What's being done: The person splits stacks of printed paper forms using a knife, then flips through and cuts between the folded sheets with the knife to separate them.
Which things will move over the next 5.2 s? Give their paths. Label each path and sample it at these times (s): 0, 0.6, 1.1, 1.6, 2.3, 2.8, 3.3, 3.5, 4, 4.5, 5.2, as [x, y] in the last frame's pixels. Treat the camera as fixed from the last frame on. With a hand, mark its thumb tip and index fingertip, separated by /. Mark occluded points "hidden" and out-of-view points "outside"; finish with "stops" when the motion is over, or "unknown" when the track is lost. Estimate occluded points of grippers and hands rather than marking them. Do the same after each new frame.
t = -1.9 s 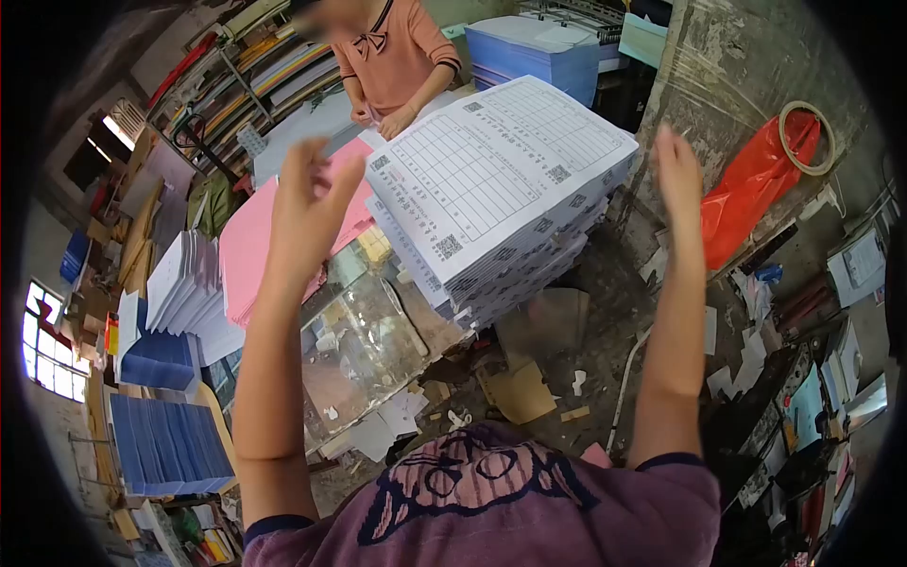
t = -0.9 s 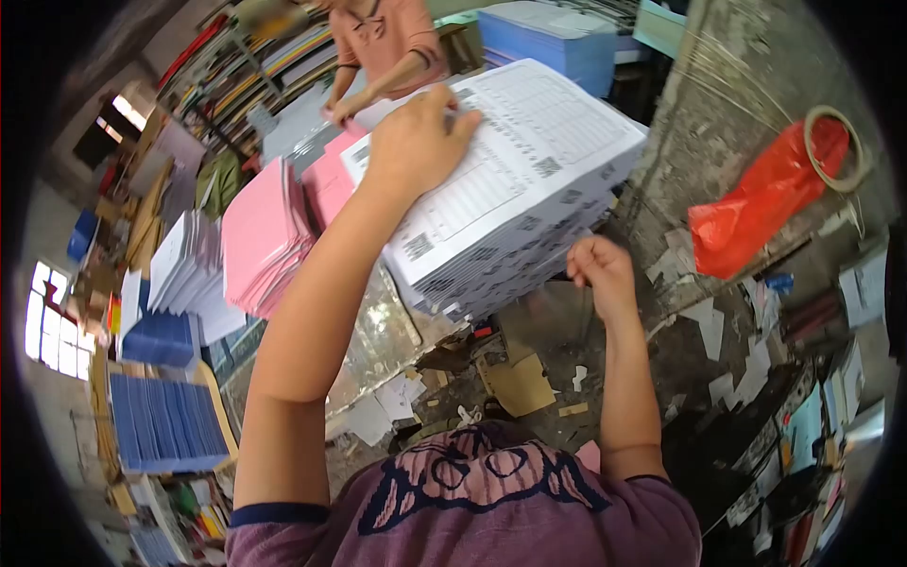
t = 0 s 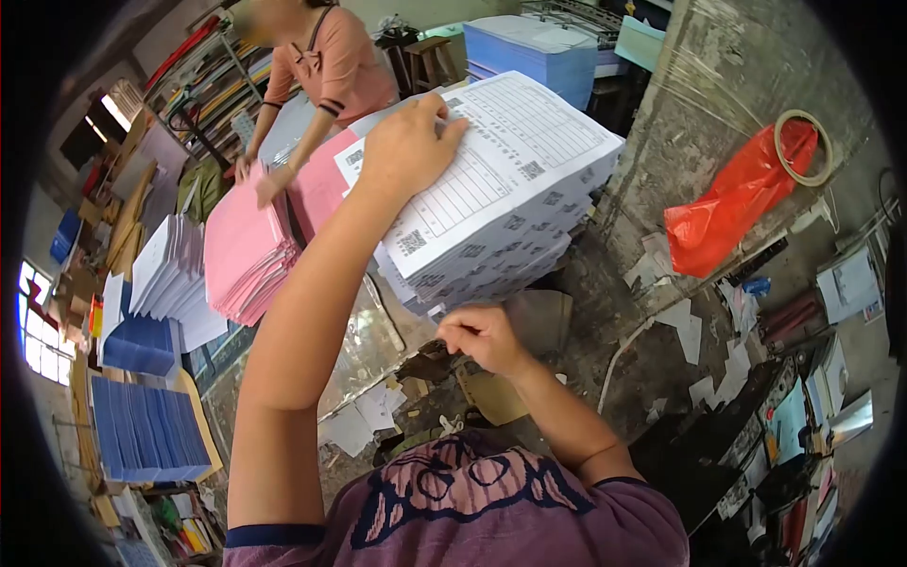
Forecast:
left hand: [460, 123]/[437, 120] [466, 120]/[444, 119] [467, 115]/[445, 111] [460, 118]/[437, 117] [465, 119]/[444, 116] [453, 123]/[430, 122] [452, 127]/[430, 126] [376, 147]/[364, 144] [259, 410]/[247, 407] [272, 534]/[258, 522] [244, 528]/[232, 518]
right hand: [448, 329]/[439, 333] [620, 166]/[614, 160] [645, 141]/[639, 134] [627, 163]/[621, 157] [626, 146]/[622, 142] [630, 153]/[621, 152] [626, 163]/[619, 161] [603, 171]/[597, 163] [377, 453]/[375, 459] [278, 517]/[280, 517] [240, 520]/[243, 521]

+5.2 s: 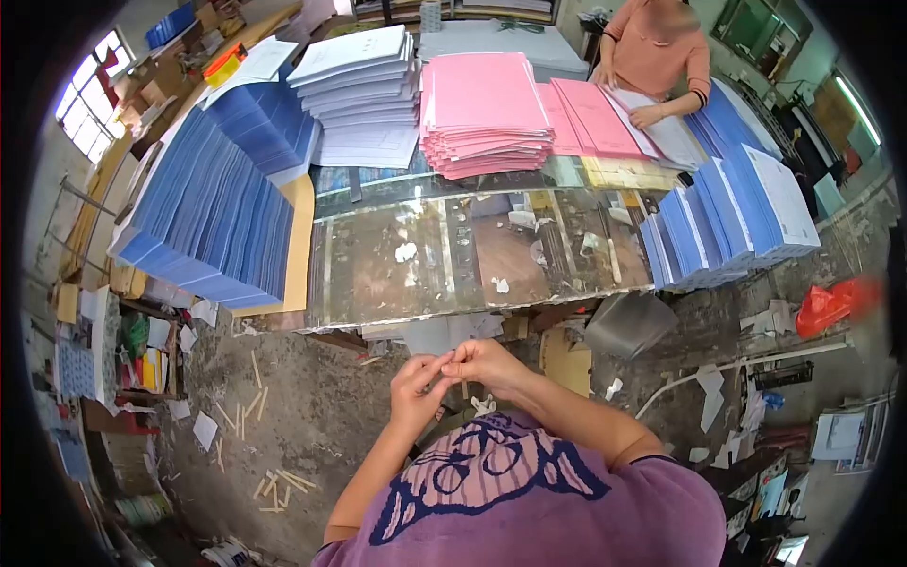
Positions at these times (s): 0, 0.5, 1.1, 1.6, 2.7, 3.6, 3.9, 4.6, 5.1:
long knife with pale handle: [611, 251] [611, 251] [570, 251] [457, 260] [506, 341] [501, 300] [505, 324] [435, 318] [287, 287]
flat dark brown block: [146, 173] [146, 173] [146, 173] [135, 175] [471, 358] [507, 298] [509, 291] hidden hidden
left hand: [453, 378]/[450, 358] [328, 383]/[333, 394] [100, 266]/[91, 262] [150, 165]/[148, 161] [436, 358]/[494, 349] [481, 264]/[488, 252] [475, 259]/[482, 246] [286, 343]/[290, 343] [189, 270]/[197, 271]
right hand: [448, 365]/[445, 369] [580, 249]/[591, 237] [542, 268]/[555, 264] [422, 270]/[431, 269] [468, 362]/[465, 364] [494, 305]/[493, 307] [495, 325]/[492, 325] [414, 316]/[414, 314] [257, 294]/[257, 298]

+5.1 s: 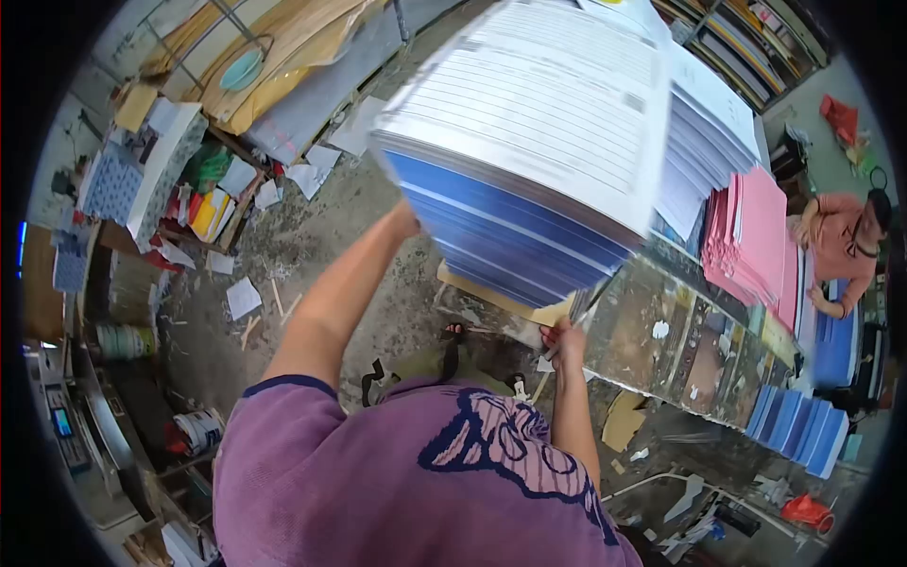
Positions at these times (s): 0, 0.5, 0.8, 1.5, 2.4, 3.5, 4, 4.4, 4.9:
long knife with pale handle: [575, 308] hidden hidden hidden outside outside outside outside outside
left hand: [439, 196]/[447, 201] [446, 192]/[454, 211] [440, 182]/[454, 206] [485, 74]/[509, 88] outside/[490, 1] outside/[460, 13] [440, 24]/[435, 44] [494, 6]/[461, 24] [412, 21]/[418, 64]
right hand: [563, 317]/[555, 318] [551, 291]/[538, 294] [538, 288]/[527, 289] [577, 325]/[573, 324] [696, 41]/[694, 51] [617, 26]/[630, 31] [641, 33]/[653, 37] unknown

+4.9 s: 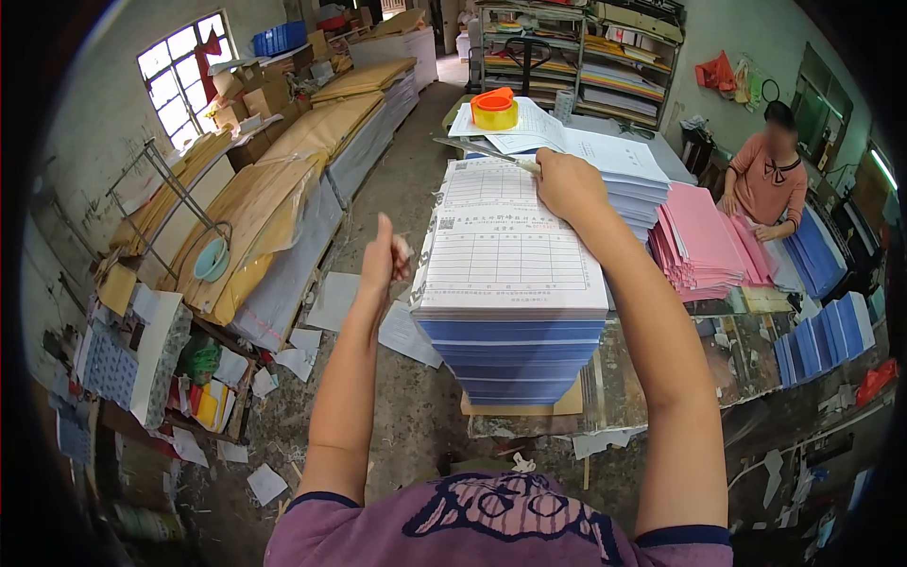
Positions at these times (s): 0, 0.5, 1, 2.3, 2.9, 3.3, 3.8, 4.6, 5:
long knife with pale handle: [493, 155] [492, 154] hidden [509, 159] [507, 163] [508, 164] [514, 165] [496, 155] [496, 147]
left hand: [389, 221]/[403, 253] [432, 211]/[432, 235] [385, 254]/[381, 284] [421, 286]/[407, 318] [400, 322]/[407, 339] [416, 332]/[415, 346] [420, 353]/[426, 364] [447, 189]/[427, 211] [419, 174]/[431, 192]

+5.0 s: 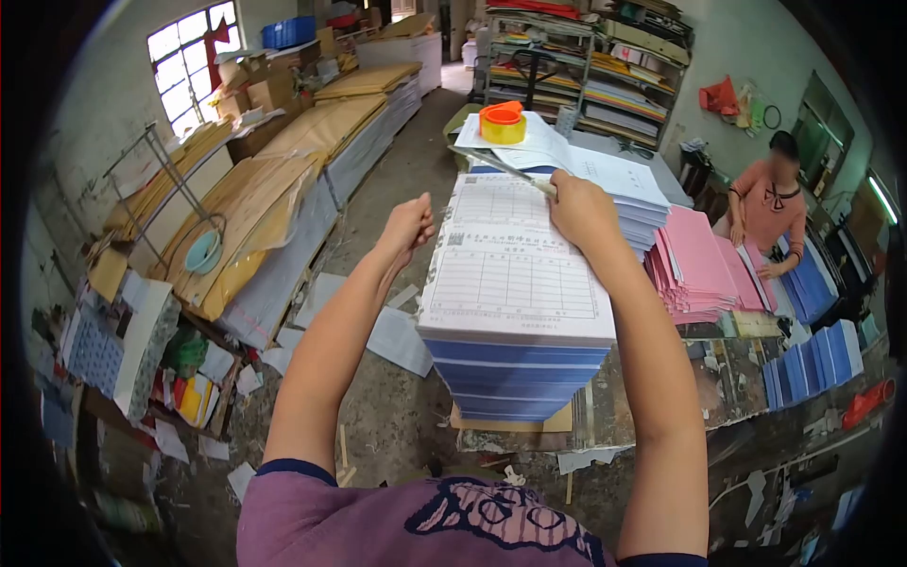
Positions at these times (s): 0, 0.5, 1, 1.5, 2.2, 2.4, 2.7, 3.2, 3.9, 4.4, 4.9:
long knife with pale handle: [510, 172] [502, 169] [482, 189] [503, 201] [512, 204] [512, 205] [512, 208] [513, 204] [513, 209] [518, 212] [524, 219]
left hand: [428, 193]/[439, 213] [455, 172]/[468, 179] [446, 226]/[454, 232] [454, 259]/[455, 270] [457, 293]/[458, 293] [451, 283]/[455, 286] [452, 285]/[457, 289] [459, 282]/[459, 289] [454, 295]/[454, 300] [448, 304]/[453, 306] [408, 351]/[403, 359]
right hand: [556, 193]/[561, 194] [548, 193]/[553, 193] [508, 210]/[513, 204] [509, 222]/[514, 215] [507, 214]/[514, 212] [505, 210]/[512, 208] [505, 214]/[512, 213] [505, 210]/[511, 209] [505, 215]/[511, 212] [510, 218]/[515, 215] [514, 224]/[521, 220]

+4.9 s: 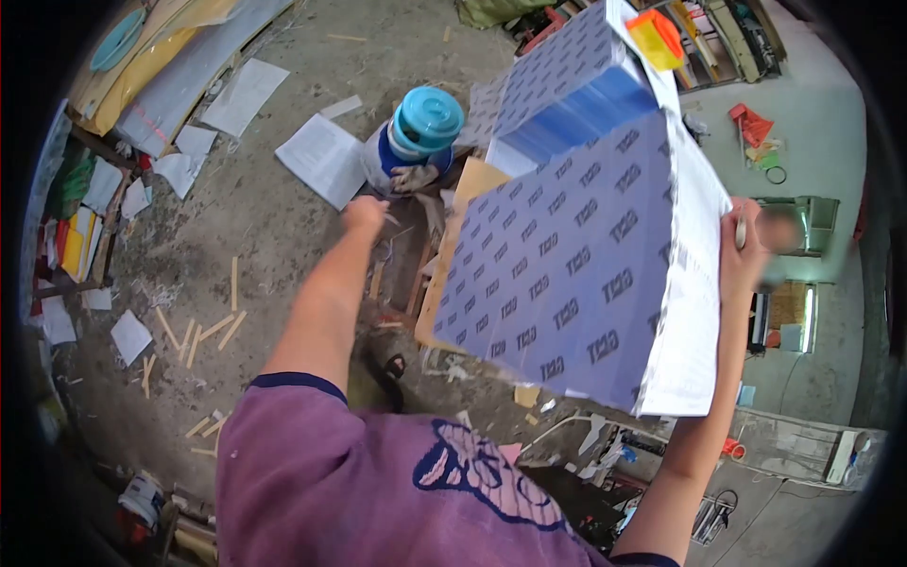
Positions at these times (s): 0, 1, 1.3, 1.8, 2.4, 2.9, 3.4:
long knife with pale handle: [741, 230] [774, 229] [777, 234] [782, 241] [783, 242] [789, 246] [792, 239]
left hand: [384, 208]/[371, 215] [546, 429]/[542, 431] [497, 410]/[490, 404] [526, 418]/[518, 409] [496, 385]/[486, 379] [488, 384]/[480, 380] [472, 380]/[462, 378]
right hand: [727, 220]/[730, 219] [767, 281]/[767, 265] [769, 283]/[768, 267] [775, 285]/[773, 266] [778, 274]/[776, 256] [783, 274]/[780, 256] [780, 281]/[777, 263]

